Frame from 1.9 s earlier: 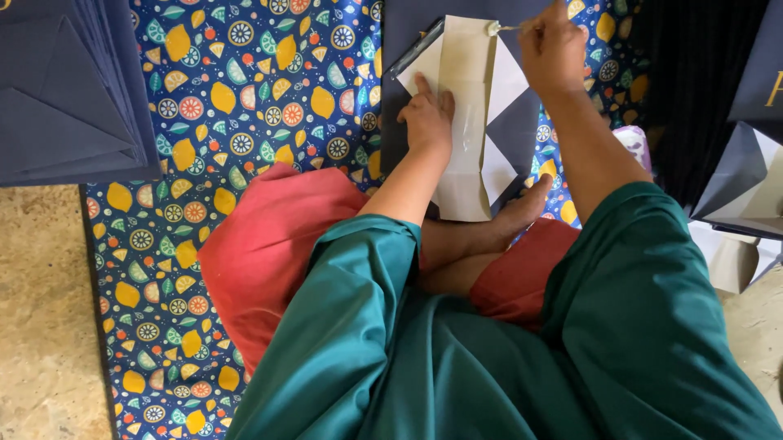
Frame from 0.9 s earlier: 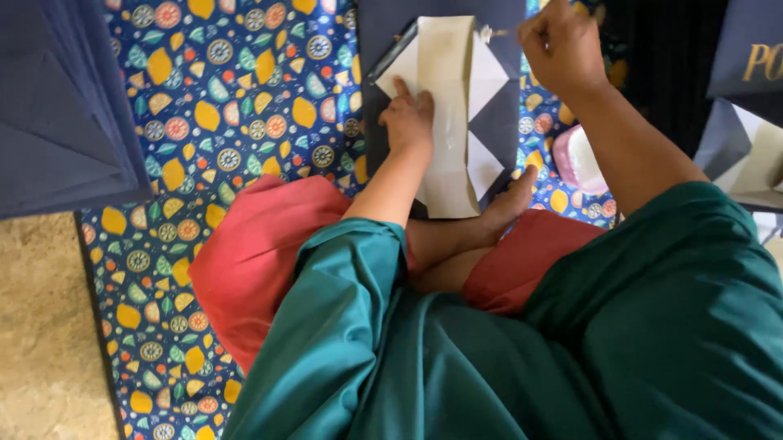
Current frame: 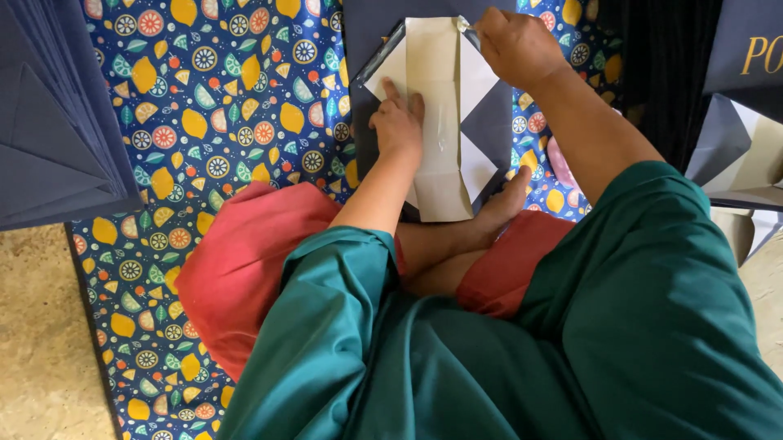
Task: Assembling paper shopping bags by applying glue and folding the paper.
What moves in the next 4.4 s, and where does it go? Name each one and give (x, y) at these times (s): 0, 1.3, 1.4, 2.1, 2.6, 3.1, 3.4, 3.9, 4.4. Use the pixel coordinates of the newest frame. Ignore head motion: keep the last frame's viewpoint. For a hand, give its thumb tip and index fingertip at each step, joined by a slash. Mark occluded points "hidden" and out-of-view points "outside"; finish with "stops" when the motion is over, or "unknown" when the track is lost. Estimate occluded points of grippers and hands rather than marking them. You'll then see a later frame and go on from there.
navy POLO paper bag: (428, 98) (430, 98) (429, 99) (432, 76) (436, 87) stops
thin glue applicator stick: (471, 26) (504, 63) (509, 73) (565, 97) (606, 129) (590, 123) (525, 120) (490, 159) (526, 117)
left hand: (406, 119)/(413, 95) (408, 138)/(413, 96) (408, 131)/(413, 96) (414, 114)/(408, 84) (453, 147)/(474, 133) (450, 139)/(478, 123) (455, 142)/(473, 126) (445, 146)/(471, 125) (448, 149)/(471, 127)
right hand: (485, 35)/(487, 30) (518, 61)/(528, 62) (524, 69)/(535, 68) (595, 94)/(590, 96) (629, 122)/(638, 128) (625, 105)/(620, 117) (542, 115)/(553, 118) (504, 156)/(502, 154) (558, 108)/(565, 123)

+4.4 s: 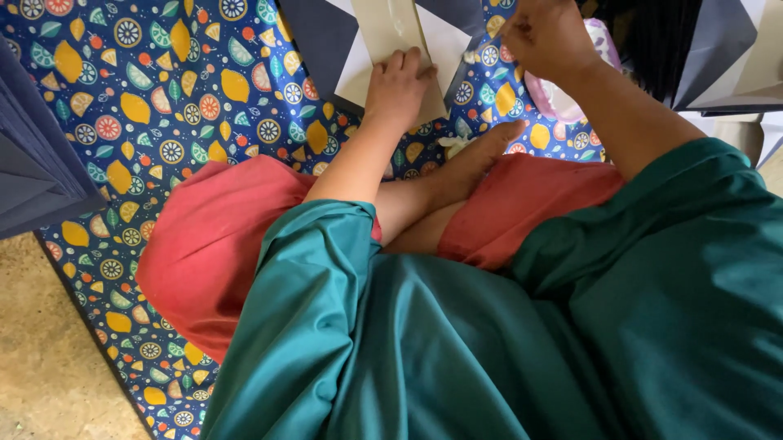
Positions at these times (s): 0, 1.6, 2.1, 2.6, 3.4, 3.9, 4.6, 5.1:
navy POLO paper bag: (385, 32) (386, 36) (389, 35) (385, 40) (390, 45) stops
thin glue applicator stick: (487, 44) (467, 79) (584, 49) (589, 42) (422, 120) (413, 124) (420, 126) (404, 131)
left hand: (411, 96)/(433, 67) (402, 91)/(414, 71) (382, 91)/(382, 71) (373, 112)/(362, 85) (362, 107)/(366, 72) (368, 114)/(364, 75) (364, 112)/(364, 76) (359, 107)/(364, 78)
right hand: (522, 27)/(532, 43) (485, 63)/(497, 69) (584, 47)/(597, 44) (582, 38)/(604, 23) (443, 113)/(440, 109) (436, 122)/(436, 113) (439, 122)/(437, 120) (426, 118)/(422, 118)

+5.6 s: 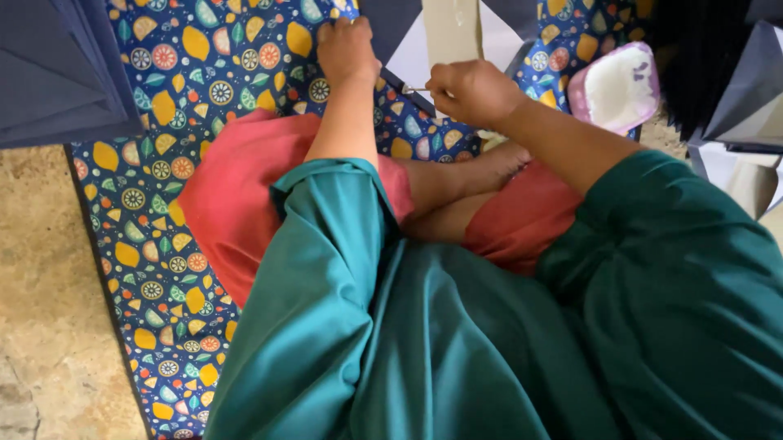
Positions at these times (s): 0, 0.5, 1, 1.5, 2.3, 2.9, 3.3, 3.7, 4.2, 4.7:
navy POLO paper bag: (450, 31) (445, 26) (445, 24) (447, 26) (446, 28) (444, 27) (443, 27) (442, 17) (436, 5) outside
thin glue applicator stick: (418, 89) (384, 71) (384, 68) (400, 85) (411, 96) (448, 110) (432, 107) hidden hidden hidden
left hand: (373, 60)/(364, 36) (355, 48)/(364, 36) (349, 43)/(363, 36) (350, 38)/(362, 35) (350, 40)/(359, 35) (346, 38)/(360, 34) (345, 39)/(359, 34) (353, 38)/(365, 31) (376, 52)/(381, 27) (371, 2)/outside
right hand: (437, 92)/(434, 88) (404, 78)/(404, 74) (407, 79)/(408, 76) (422, 97)/(424, 92) (435, 108)/(438, 107) (467, 106)/(463, 102) (453, 108)/(458, 105) (635, 45)/(626, 39) (662, 110)/(661, 111) (633, 49)/(626, 14)

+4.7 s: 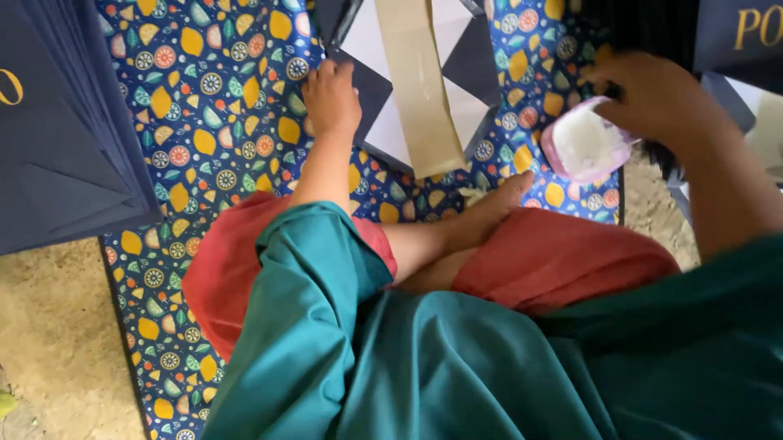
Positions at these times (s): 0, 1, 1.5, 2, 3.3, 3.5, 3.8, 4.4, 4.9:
navy POLO paper bag: (410, 61) (408, 55) (407, 53) (408, 72) (415, 82) (416, 90) (418, 89) (418, 78) (421, 82)
left hand: (355, 90)/(350, 73) (362, 77)/(370, 73) (393, 86)/(392, 56) (393, 108)/(390, 70) (397, 110)/(396, 85) (389, 185)/(391, 116) (373, 184)/(382, 123) (373, 133)/(400, 104) (404, 138)/(409, 107)
right hand: (590, 109)/(580, 79) (461, 62)/(448, 50) (426, 65)/(424, 34) (419, 107)/(424, 62) (470, 135)/(454, 114) (482, 169)/(458, 126) (485, 173)/(459, 130) (468, 122)/(443, 97) (458, 157)/(466, 148)

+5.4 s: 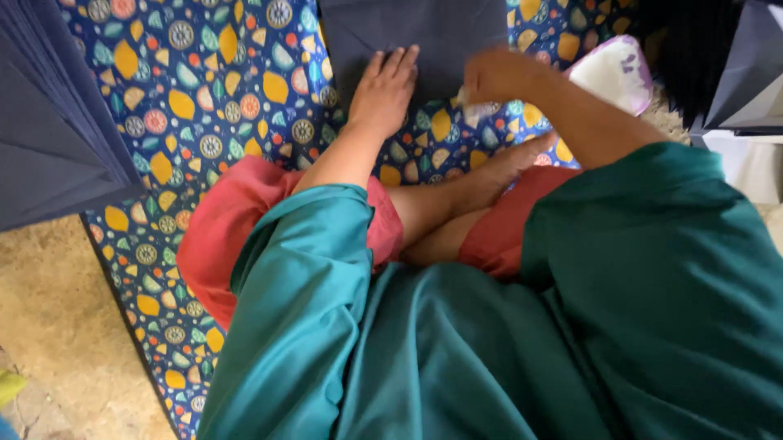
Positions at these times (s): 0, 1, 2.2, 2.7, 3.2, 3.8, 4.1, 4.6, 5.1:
navy POLO paper bag: (416, 31) (404, 21) outside (400, 10) (415, 6) (405, 5) (401, 13) (405, 18) (404, 11)
small white wiping rag: (471, 104) (473, 67) (318, 11) (325, 125) (341, 108) (385, 40) (403, 65) (430, 76) (423, 51)
left hand: (406, 90)/(416, 66) (431, 111)/(436, 69) (458, 122)/(445, 73) (456, 102)/(443, 70) (454, 87)/(454, 59) (454, 130)/(443, 81) (397, 96)/(386, 62) (402, 100)/(387, 55) (400, 98)/(386, 53)
right hand: (472, 101)/(487, 101) (483, 60)/(487, 59) (324, 20)/(321, 19) (326, 129)/(326, 122) (344, 112)/(345, 106) (392, 40)/(394, 37) (412, 50)/(416, 49) (440, 74)/(440, 71) (434, 48)/(433, 40)

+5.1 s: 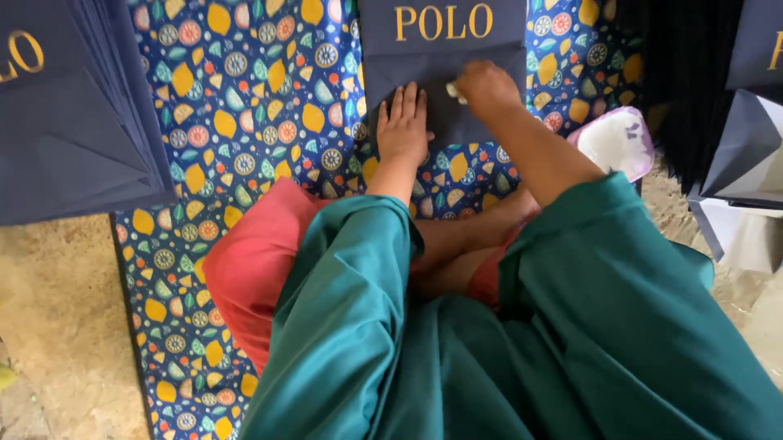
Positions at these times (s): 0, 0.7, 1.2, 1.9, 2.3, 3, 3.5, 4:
small white wiping rag: (455, 92) (435, 90) (427, 90) (472, 94) (523, 47) hidden hidden (548, 113)
left hand: (430, 130)/(423, 89) (431, 132)/(411, 84) (429, 132)/(408, 80) (428, 131)/(423, 87) (429, 131)/(424, 88) (433, 126)/(421, 83) stops
right hand: (466, 90)/(465, 83) (439, 95)/(439, 94) (434, 80)/(433, 77) (479, 104)/(467, 92) (531, 62)/(526, 52) (527, 118)/(503, 88) (507, 128)/(484, 95) (540, 153)/(514, 124)

